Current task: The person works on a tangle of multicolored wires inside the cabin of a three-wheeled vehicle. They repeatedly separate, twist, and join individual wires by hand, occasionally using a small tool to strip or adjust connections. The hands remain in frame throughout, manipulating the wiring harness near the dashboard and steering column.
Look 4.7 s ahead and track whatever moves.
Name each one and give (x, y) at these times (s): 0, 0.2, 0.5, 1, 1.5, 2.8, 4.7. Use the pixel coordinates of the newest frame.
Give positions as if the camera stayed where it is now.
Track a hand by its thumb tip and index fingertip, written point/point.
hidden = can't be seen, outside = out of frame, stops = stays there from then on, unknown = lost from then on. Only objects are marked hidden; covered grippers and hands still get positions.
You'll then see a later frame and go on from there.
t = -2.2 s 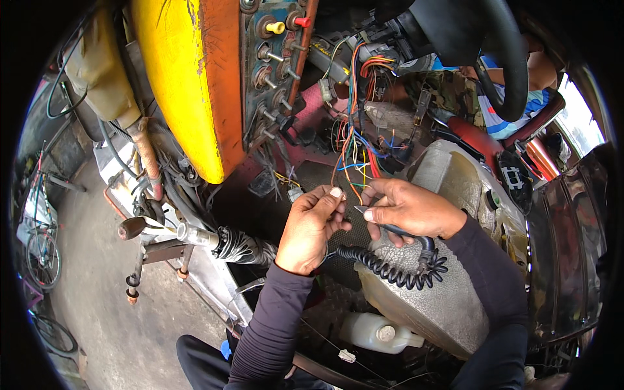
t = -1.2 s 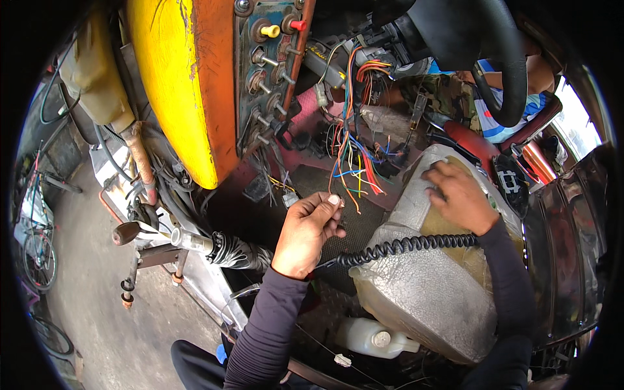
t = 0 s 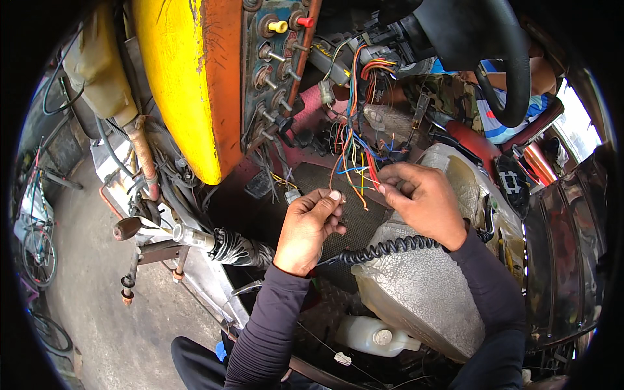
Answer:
multicolored wire bundle: (355, 156) (354, 156) (355, 153) (359, 145) (357, 143) (352, 139) (345, 147)
thin gray wire: hidden hidden hidden (242, 274) hidden (250, 257) (244, 256)
left hand: (336, 194)/(344, 202) (335, 194)/(344, 200) (334, 197)/(343, 199) (340, 162)/(335, 153) (347, 166)/(349, 159) (350, 170)/(350, 159) (316, 156)/(317, 154)
right hand: (383, 190)/(382, 180) (386, 186)/(385, 178) (389, 184)/(388, 176) (380, 167)/(377, 177) (377, 187)/(374, 185) (359, 161)/(357, 173) (361, 172)/(357, 170)

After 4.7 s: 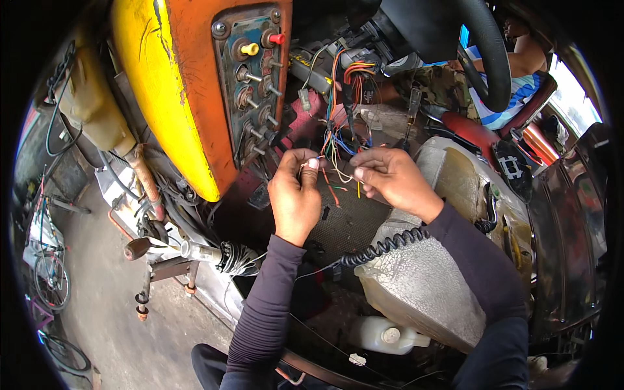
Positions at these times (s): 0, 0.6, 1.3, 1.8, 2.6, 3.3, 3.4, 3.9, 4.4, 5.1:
multicolored wire bundle: (337, 148) (343, 148) (342, 150) (344, 150) (341, 150) (330, 138) (328, 137) (331, 134) stops
left hand: (310, 161)/(311, 158) (312, 157)/(314, 156) (314, 160)/(316, 158) (312, 157)/(315, 156) (317, 159)/(319, 160) (326, 167)/(328, 164) (326, 165)/(329, 162) (332, 164)/(333, 161) (324, 163)/(326, 162) (325, 167)/(322, 163)
right hand: (355, 171)/(351, 170) (351, 195)/(355, 190) (359, 206)/(373, 200) (348, 210)/(362, 208) (366, 197)/(372, 189) (344, 178)/(331, 163) (345, 174)/(332, 161) (346, 166)/(346, 158) (356, 167)/(334, 152) (354, 165)/(341, 150)

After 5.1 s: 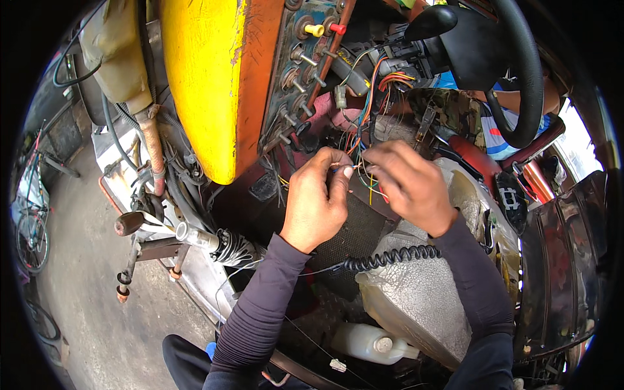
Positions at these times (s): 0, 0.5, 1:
multicolored wire bundle: (361, 141) (337, 123) (339, 145)
left hand: (345, 172)/(343, 167) (293, 172)/(289, 164) (286, 163)/(289, 159)
right hand: (376, 175)/(367, 158) (317, 178)/(320, 177) (317, 207)/(325, 195)

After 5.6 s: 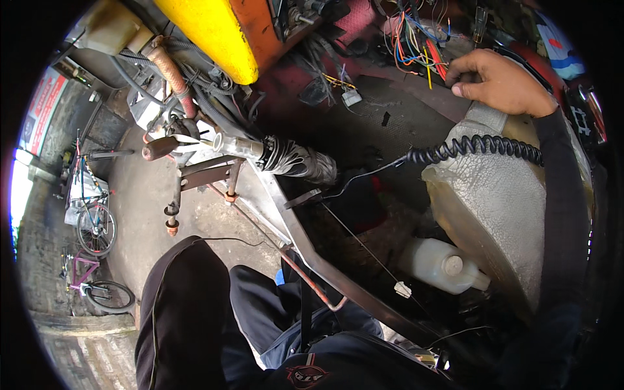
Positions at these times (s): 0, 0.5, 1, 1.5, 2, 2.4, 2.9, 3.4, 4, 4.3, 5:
thin gray wire: hidden hidden hidden (303, 142) (307, 144) (290, 156) (297, 159) (299, 158) (308, 151) (308, 152) (305, 162)
right hand: (457, 88)/(452, 75) (461, 77)/(456, 70) (460, 77)/(453, 66) (460, 72)/(458, 70) (454, 80)/(451, 72) (473, 86)/(472, 83) (475, 88)/(474, 85) (475, 90)/(474, 87) stops

